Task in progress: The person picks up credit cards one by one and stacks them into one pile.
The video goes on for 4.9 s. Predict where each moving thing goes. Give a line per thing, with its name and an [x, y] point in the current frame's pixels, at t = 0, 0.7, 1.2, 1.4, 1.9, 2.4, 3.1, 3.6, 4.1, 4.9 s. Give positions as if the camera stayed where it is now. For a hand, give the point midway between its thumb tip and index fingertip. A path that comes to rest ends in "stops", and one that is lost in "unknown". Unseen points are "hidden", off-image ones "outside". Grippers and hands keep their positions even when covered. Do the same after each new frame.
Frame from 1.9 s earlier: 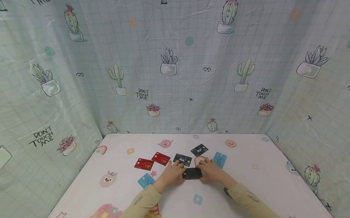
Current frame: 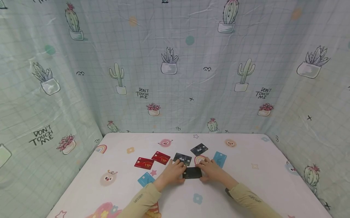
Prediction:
left hand: [185, 174] [182, 172] [178, 167] [176, 165] [176, 160] [177, 158] stops
right hand: [197, 173] [196, 172] [193, 167] [192, 164] [189, 160] [184, 159] stops

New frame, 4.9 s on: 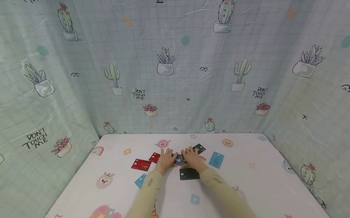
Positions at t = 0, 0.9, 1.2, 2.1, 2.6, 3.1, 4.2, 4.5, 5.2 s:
black VIP card: [179, 160] [179, 160] [180, 160] [183, 158] [183, 160] [184, 162] [187, 169] [189, 171] [191, 173]
left hand: [176, 160] [176, 161] [176, 160] [178, 159] [179, 160] [180, 163] [184, 170] [184, 173] [186, 175]
right hand: [181, 161] [180, 161] [180, 161] [183, 160] [185, 161] [186, 163] [190, 170] [191, 172] [195, 174]

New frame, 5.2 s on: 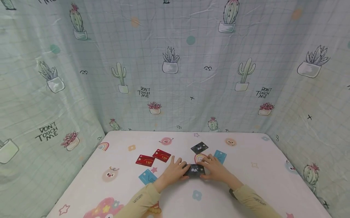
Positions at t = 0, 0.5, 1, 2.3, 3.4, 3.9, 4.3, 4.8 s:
left hand: [189, 172] [189, 172] [189, 172] [186, 172] [186, 172] [186, 168] [187, 162] [189, 155]
right hand: [198, 171] [198, 171] [198, 170] [196, 171] [197, 171] [198, 168] [200, 161] [204, 154]

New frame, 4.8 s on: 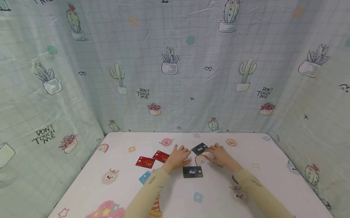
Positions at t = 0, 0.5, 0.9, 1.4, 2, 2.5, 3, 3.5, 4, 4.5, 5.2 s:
left hand: [190, 157] [192, 151] [196, 151] [198, 153] [194, 154] stops
right hand: [205, 155] [207, 148] [206, 146] [203, 146] [201, 151] [200, 153] stops

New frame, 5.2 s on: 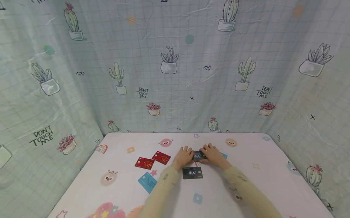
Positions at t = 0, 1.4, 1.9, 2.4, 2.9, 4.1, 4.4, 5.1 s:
black VIP card: [198, 156] [195, 160] [195, 163] [193, 166] [193, 169] [192, 174] stops
left hand: [193, 157] [190, 161] [190, 164] [187, 168] [186, 171] [185, 175] stops
right hand: [199, 157] [197, 160] [198, 162] [197, 165] [197, 168] [197, 173] stops

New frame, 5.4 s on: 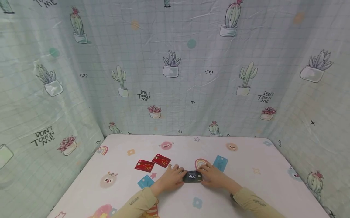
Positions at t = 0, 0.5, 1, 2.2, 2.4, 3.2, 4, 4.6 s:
left hand: [185, 178] [185, 178] [186, 178] [207, 172] [211, 172] [221, 175] [213, 170] [212, 168]
right hand: [197, 177] [198, 177] [202, 174] [221, 166] [223, 164] [222, 163] [221, 169] [220, 168]

